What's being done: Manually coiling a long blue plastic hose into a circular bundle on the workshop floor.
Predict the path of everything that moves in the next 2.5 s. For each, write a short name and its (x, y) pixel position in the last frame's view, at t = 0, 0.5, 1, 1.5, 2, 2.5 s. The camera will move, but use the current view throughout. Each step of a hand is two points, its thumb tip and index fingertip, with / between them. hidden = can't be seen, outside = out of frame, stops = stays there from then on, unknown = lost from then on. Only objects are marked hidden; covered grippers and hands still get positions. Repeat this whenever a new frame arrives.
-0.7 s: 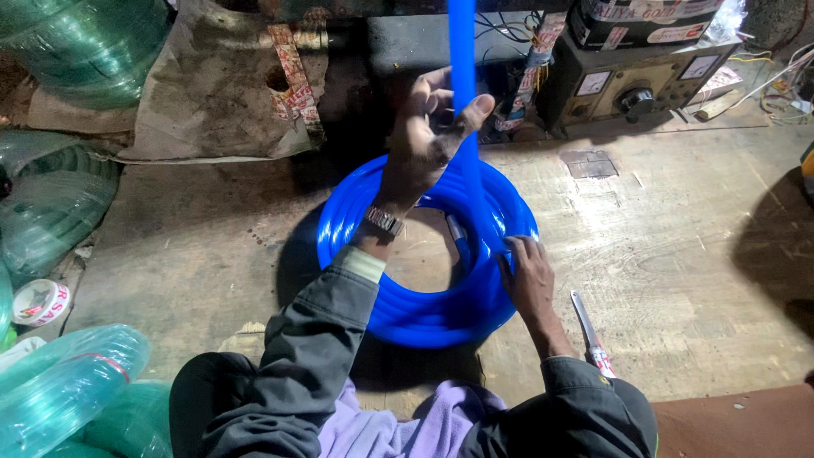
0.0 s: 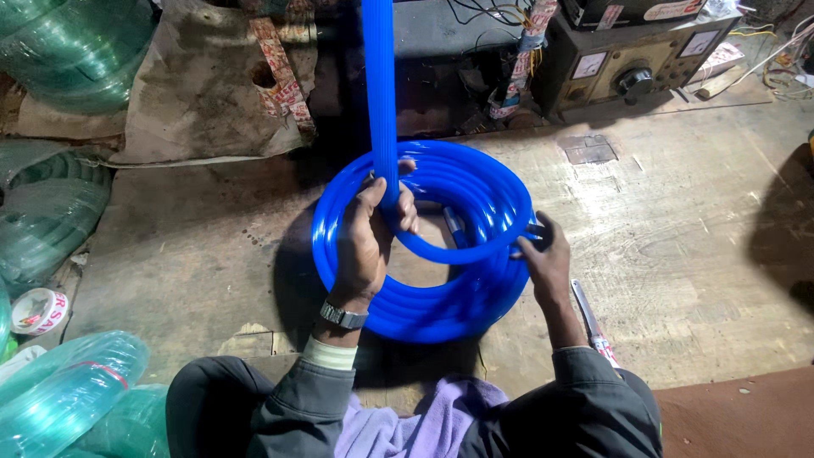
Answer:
left hand: (383, 177)/(414, 165) (408, 233)/(426, 238) (409, 239)/(415, 259) (401, 246)/(405, 268) (389, 244)/(401, 268) (385, 244)/(399, 261)
right hand: (517, 236)/(539, 212) (514, 214)/(523, 210) (519, 213)/(521, 202) (515, 221)/(527, 218) (509, 239)/(525, 221) (512, 244)/(518, 228)

